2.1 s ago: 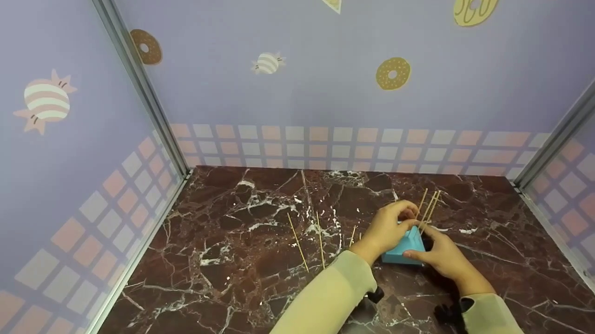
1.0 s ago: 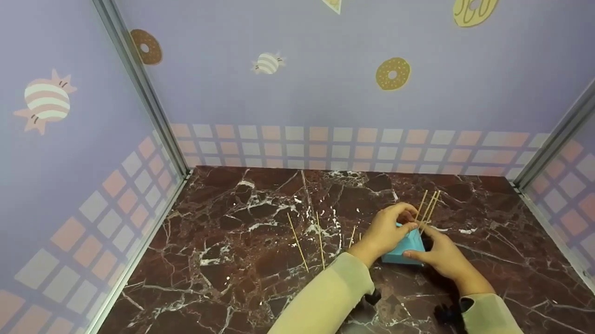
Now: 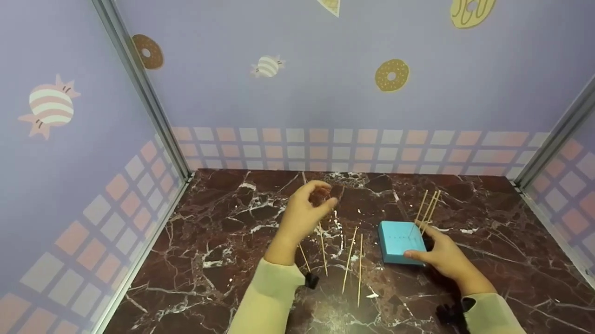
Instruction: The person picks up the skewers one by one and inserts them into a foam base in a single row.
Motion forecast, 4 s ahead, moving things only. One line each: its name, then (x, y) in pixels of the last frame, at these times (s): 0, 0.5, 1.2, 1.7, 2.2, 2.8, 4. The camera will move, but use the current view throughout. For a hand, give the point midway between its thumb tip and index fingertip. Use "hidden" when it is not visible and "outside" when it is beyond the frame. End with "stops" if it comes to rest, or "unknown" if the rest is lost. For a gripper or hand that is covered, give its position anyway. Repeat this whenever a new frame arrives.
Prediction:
thin wooden skewer: (301, 249) (301, 249) (296, 242) (296, 242) (300, 221) (309, 206) (327, 195)
left hand: (331, 191) (297, 214) (296, 230) (296, 227) (298, 204) (305, 190) (325, 186)

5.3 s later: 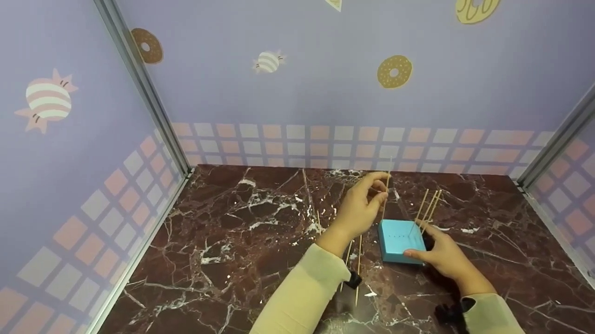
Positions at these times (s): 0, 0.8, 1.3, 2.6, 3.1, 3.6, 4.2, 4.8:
thin wooden skewer: (385, 201) (411, 202) (413, 205) (414, 209) stops
left hand: (385, 181) (409, 195) (412, 198) (412, 204) (411, 206) (410, 207) (401, 206) (363, 193)

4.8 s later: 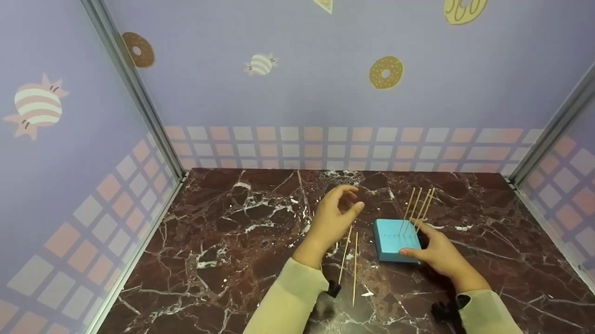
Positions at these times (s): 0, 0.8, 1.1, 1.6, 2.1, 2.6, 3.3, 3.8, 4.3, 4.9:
thin wooden skewer: (318, 242) (318, 242) (319, 243) (317, 240) (317, 239) (320, 227) (331, 214) (333, 212) (334, 210) (339, 209)
left hand: (358, 193) (319, 229) (318, 233) (313, 234) (313, 236) (320, 220) (331, 208) (334, 205) (333, 203) (340, 200)

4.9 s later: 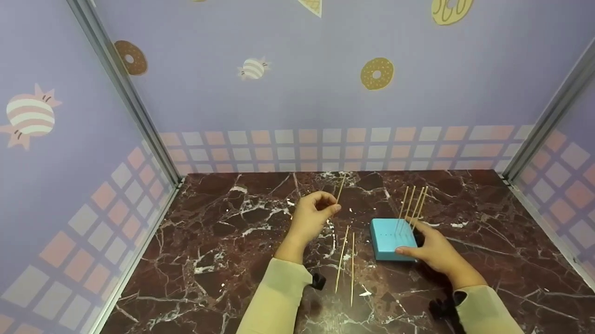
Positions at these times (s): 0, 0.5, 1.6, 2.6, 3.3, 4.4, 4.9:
thin wooden skewer: (335, 210) (337, 207) (354, 203) (382, 204) (392, 206) stops
left hand: (335, 201) (337, 198) (358, 193) (386, 197) (395, 200) (398, 203) (398, 205)

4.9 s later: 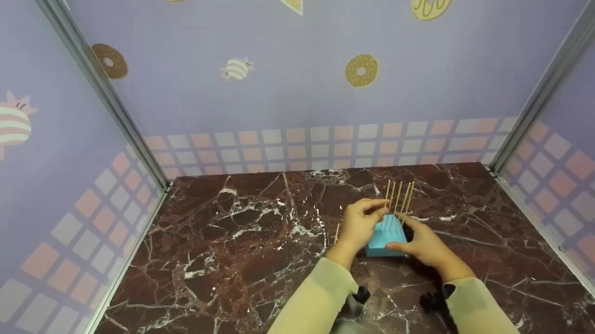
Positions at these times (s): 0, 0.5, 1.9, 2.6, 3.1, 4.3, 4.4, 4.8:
thin wooden skewer: (337, 232) (337, 232) (337, 232) (337, 232) (332, 256) (324, 244) (324, 242) (331, 227)
left hand: (386, 201) (386, 203) (345, 197) (331, 225) (332, 242) (329, 234) (329, 230) (338, 211)

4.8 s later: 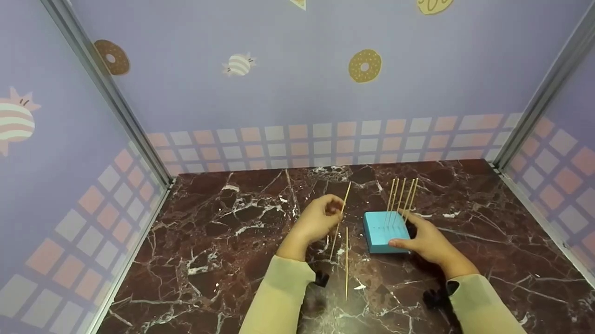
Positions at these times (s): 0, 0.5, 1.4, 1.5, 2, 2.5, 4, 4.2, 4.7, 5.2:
thin wooden skewer: (340, 221) (342, 208) (353, 204) (355, 201) (363, 198) (374, 194) (384, 199) stops
left hand: (341, 208) (341, 194) (353, 190) (355, 188) (362, 184) (374, 184) (382, 192) (383, 193) stops

